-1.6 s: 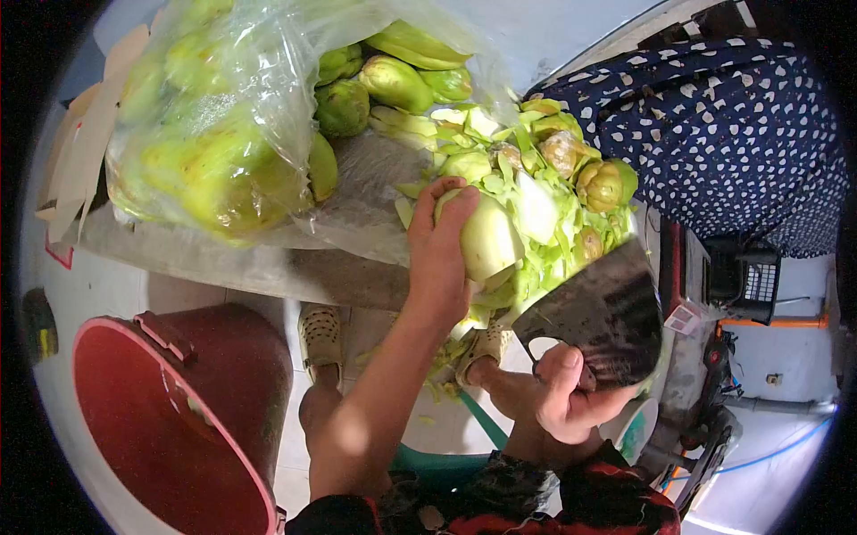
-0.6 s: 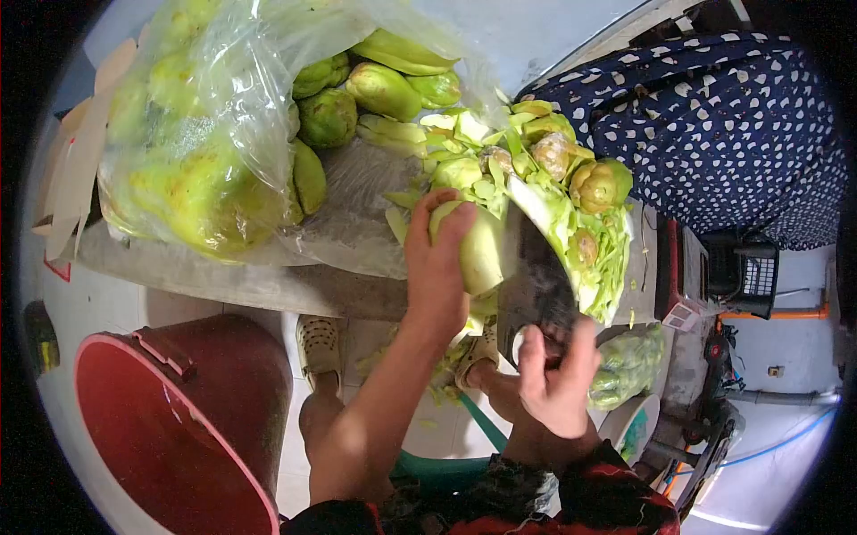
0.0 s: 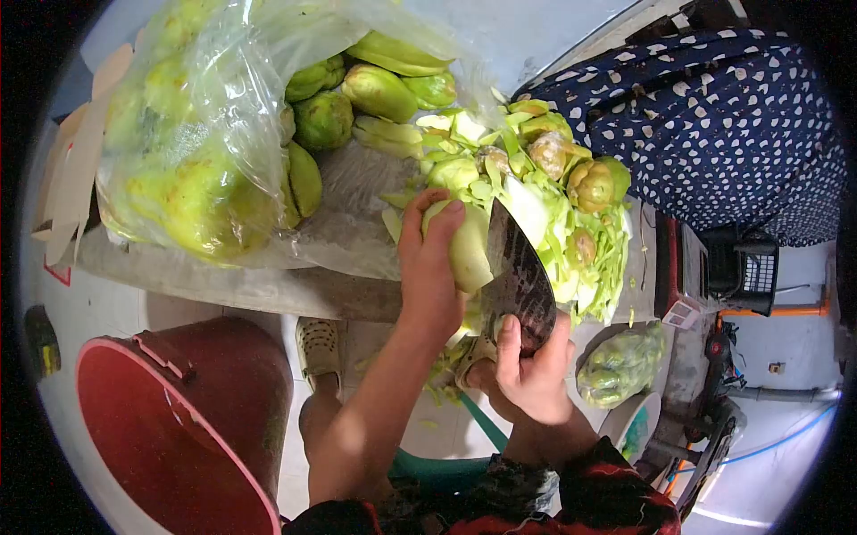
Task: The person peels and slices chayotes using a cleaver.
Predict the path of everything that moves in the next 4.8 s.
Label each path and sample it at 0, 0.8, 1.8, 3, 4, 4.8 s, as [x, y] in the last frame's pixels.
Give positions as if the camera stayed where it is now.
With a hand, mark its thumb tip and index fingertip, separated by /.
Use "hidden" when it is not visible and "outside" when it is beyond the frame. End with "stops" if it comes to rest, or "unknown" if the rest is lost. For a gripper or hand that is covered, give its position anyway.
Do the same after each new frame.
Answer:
steel cleaver with dark patterned blade: [517, 278] [515, 290] [534, 271] [517, 276] [517, 277] [509, 273]
peeled chayote, cut down to a half: [463, 245] [465, 247] [484, 263] [484, 284] [497, 267] [485, 285]
left hand: [455, 207]/[447, 194] [470, 216]/[461, 197] [453, 215]/[473, 218] [491, 233]/[491, 262] [484, 226]/[492, 240] [499, 243]/[499, 234]
right hand: [504, 324]/[527, 305] [491, 325]/[514, 311] [512, 305]/[522, 280] [530, 294]/[516, 279] [545, 285]/[519, 282] [529, 297]/[512, 268]

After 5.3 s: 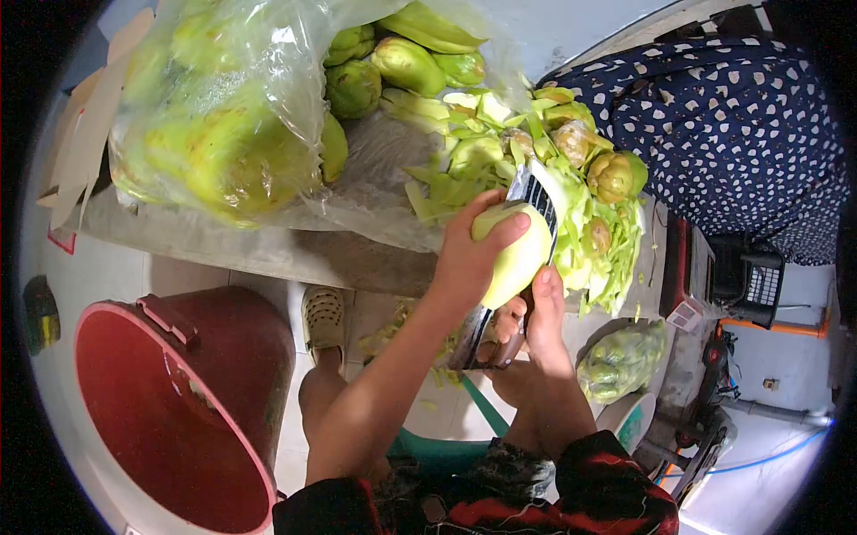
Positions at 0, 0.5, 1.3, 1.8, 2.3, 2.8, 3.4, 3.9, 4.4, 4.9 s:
steel cleaver with dark patterned blade: [522, 254] [514, 257] [510, 262] [510, 273] [508, 268] [495, 267] [505, 264] [524, 270] [543, 222] [580, 195]
peeled chayote, cut down to a half: [509, 251] [511, 255] [512, 254] [514, 259] [511, 255] [506, 263] [481, 241] [491, 253] [470, 233] [437, 194]
peeled chayote half: hidden hidden hidden hidden hidden hidden [512, 247] [535, 240] [575, 174] [460, 105]
left hand: [524, 218]/[509, 201] [528, 224]/[519, 218] [506, 207]/[508, 208] [515, 211]/[516, 214] [509, 209]/[516, 215] [515, 213]/[502, 205] [469, 184]/[475, 192] [495, 204]/[520, 214] [468, 181]/[480, 198] [390, 161]/[418, 144]
right hand: [549, 263]/[521, 262] [548, 266]/[517, 259] [550, 260]/[514, 249] [561, 257]/[513, 275] [555, 263]/[515, 245] [536, 278]/[511, 244] [545, 258]/[518, 242] [567, 251]/[536, 244] [595, 192]/[572, 199] [603, 205]/[601, 205]

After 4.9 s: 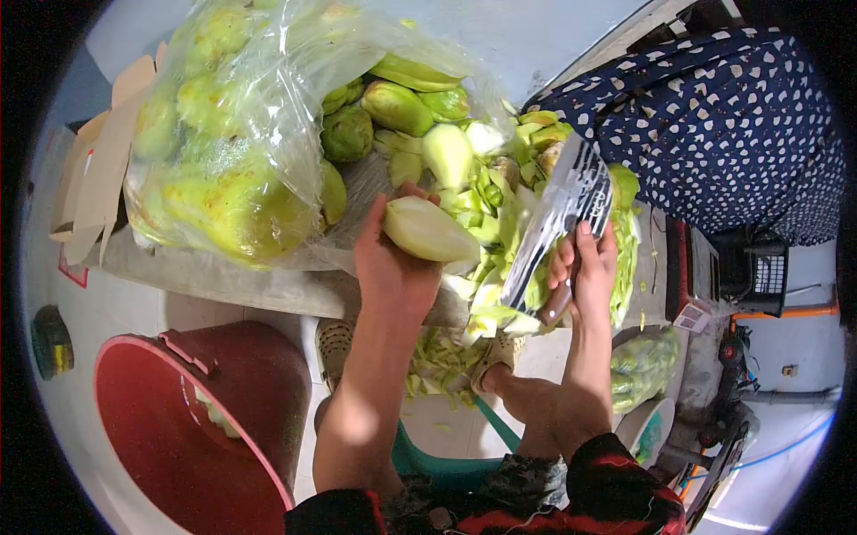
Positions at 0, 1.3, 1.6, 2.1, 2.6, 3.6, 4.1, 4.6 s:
steel cleaver with dark patterned blade: [562, 217] [526, 260] [526, 254] [531, 248] [525, 253] [443, 311] [457, 285] [466, 279]
peeled chayote, cut down to a half: [428, 230] [442, 222] [455, 224] [484, 242] [478, 254] [399, 225] [451, 237] [456, 239]
left hand: [383, 204]/[407, 186] [393, 187]/[445, 170] [423, 192]/[461, 177] [457, 213]/[484, 206] [455, 214]/[485, 209] [339, 221]/[371, 179] [407, 231]/[433, 198] [430, 233]/[449, 198]
right hand: [584, 224]/[583, 224] [548, 279]/[537, 253] [543, 274]/[534, 253] [544, 268]/[535, 257] [536, 274]/[528, 251] [473, 354]/[477, 348] [481, 340]/[481, 329] [481, 337]/[490, 331]

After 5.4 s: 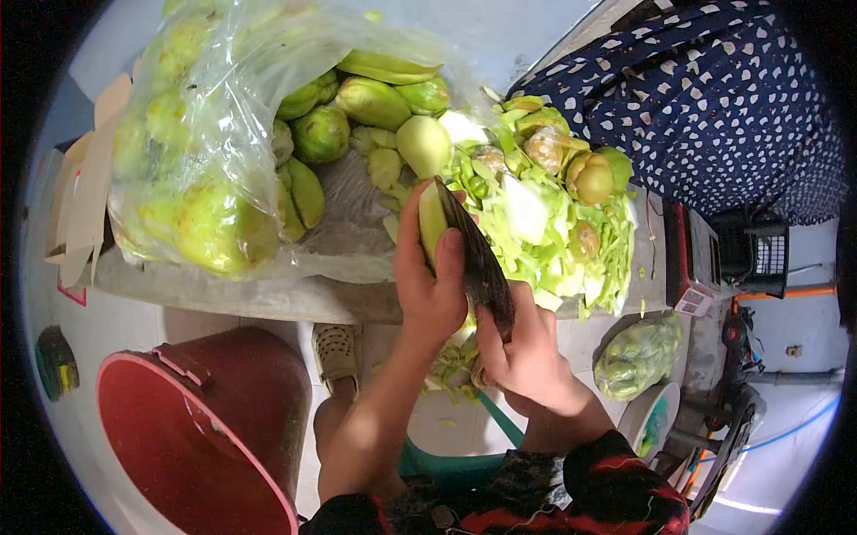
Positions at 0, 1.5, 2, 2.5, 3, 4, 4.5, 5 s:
steel cleaver with dark patterned blade: [479, 261] [518, 259] [501, 252] [497, 248] [505, 250] [595, 209] [657, 219] [671, 226]
peeled chayote, cut down to a half: [437, 225] [432, 237] [457, 243] [458, 239] [440, 223] [411, 235] [209, 465] hidden
left hand: [443, 231]/[429, 186] [380, 204]/[435, 182] [421, 217]/[445, 197] [430, 206]/[452, 191] [454, 206]/[441, 187] [395, 231]/[400, 194] [200, 462]/[188, 447] [454, 234]/[461, 185]
right hand: [485, 314]/[493, 296] [537, 283]/[525, 254] [509, 284]/[503, 258] [506, 278]/[502, 254] [526, 265]/[519, 235] [625, 218]/[623, 215] [688, 226]/[682, 238] [699, 233]/[693, 249]

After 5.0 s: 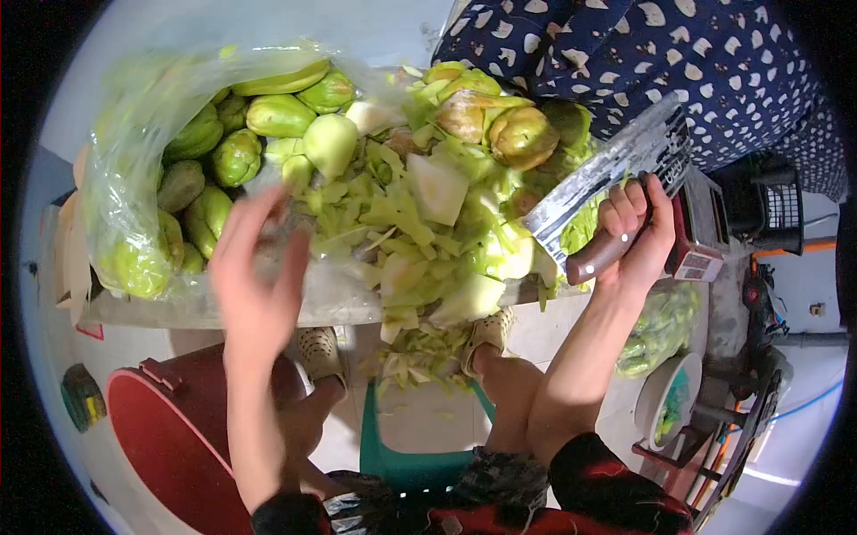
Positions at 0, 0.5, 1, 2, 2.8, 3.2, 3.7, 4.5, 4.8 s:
steel cleaver with dark patterned blade: [613, 177] [605, 173] [542, 160] [392, 256] [406, 246] [403, 241] [377, 264] [327, 269] [325, 259]
peeled chayote half: [331, 144] [336, 137] [285, 169] [315, 232] [367, 254] [362, 248] [303, 228] [309, 234] [310, 232]
left hand: [292, 238]/[282, 189] [355, 148]/[337, 109] [227, 165]/[269, 135] [267, 212]/[300, 193] [335, 224]/[366, 215] [325, 222]/[361, 206] [248, 227]/[287, 191] [253, 241]/[285, 204] [259, 233]/[290, 195]
right hand: [658, 180]/[651, 204] [631, 180]/[634, 176] [563, 179]/[564, 173] [416, 264]/[405, 254] [420, 262]/[415, 246] [419, 258]/[412, 251] [395, 304]/[400, 302] [359, 320]/[356, 316] [356, 313]/[359, 308]

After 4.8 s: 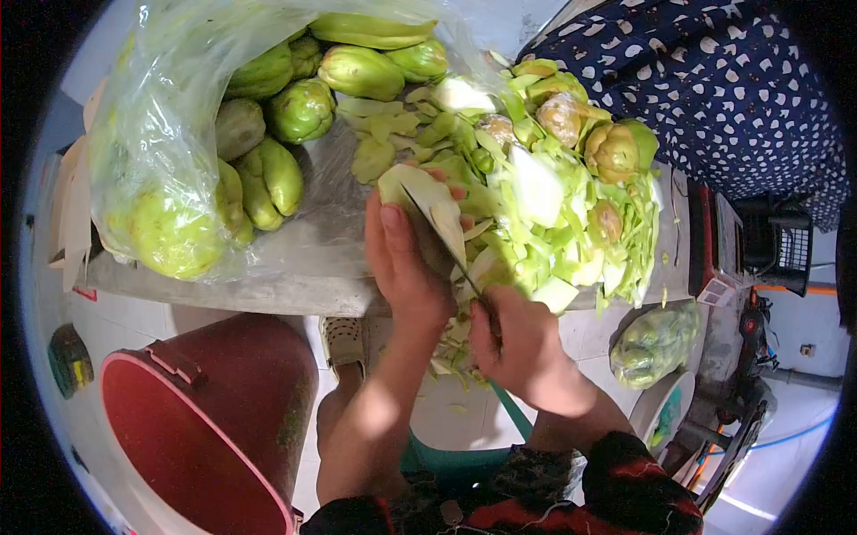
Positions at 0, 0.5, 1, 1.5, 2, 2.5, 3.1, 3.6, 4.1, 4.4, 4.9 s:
steel cleaver with dark patterned blade: [445, 250] [507, 238] [527, 250] [519, 252] [528, 243] [520, 242] [579, 233] [462, 305] [475, 282] [488, 312] [481, 310]
peeled chayote half: [423, 214] [436, 207] [398, 214] [407, 222] [456, 242] [466, 250] [444, 216] [388, 214] [417, 224] [414, 224] [404, 228]
left hand: [372, 207]/[402, 166] [439, 201]/[440, 154] [337, 179]/[395, 132] [353, 181]/[416, 144] [423, 202]/[468, 176] [443, 201]/[479, 168] [400, 182]/[468, 158] [329, 213]/[381, 153] [366, 230]/[400, 165] [360, 231]/[405, 161] [350, 233]/[400, 164]
right hand: [477, 315]/[486, 310] [522, 288]/[517, 255] [549, 275]/[541, 261] [542, 277]/[534, 262] [543, 274]/[531, 246] [530, 273]/[527, 270] [584, 270]/[587, 258] [477, 354]/[484, 343] [486, 343]/[493, 333] [495, 359]/[497, 349] [489, 359]/[500, 346]

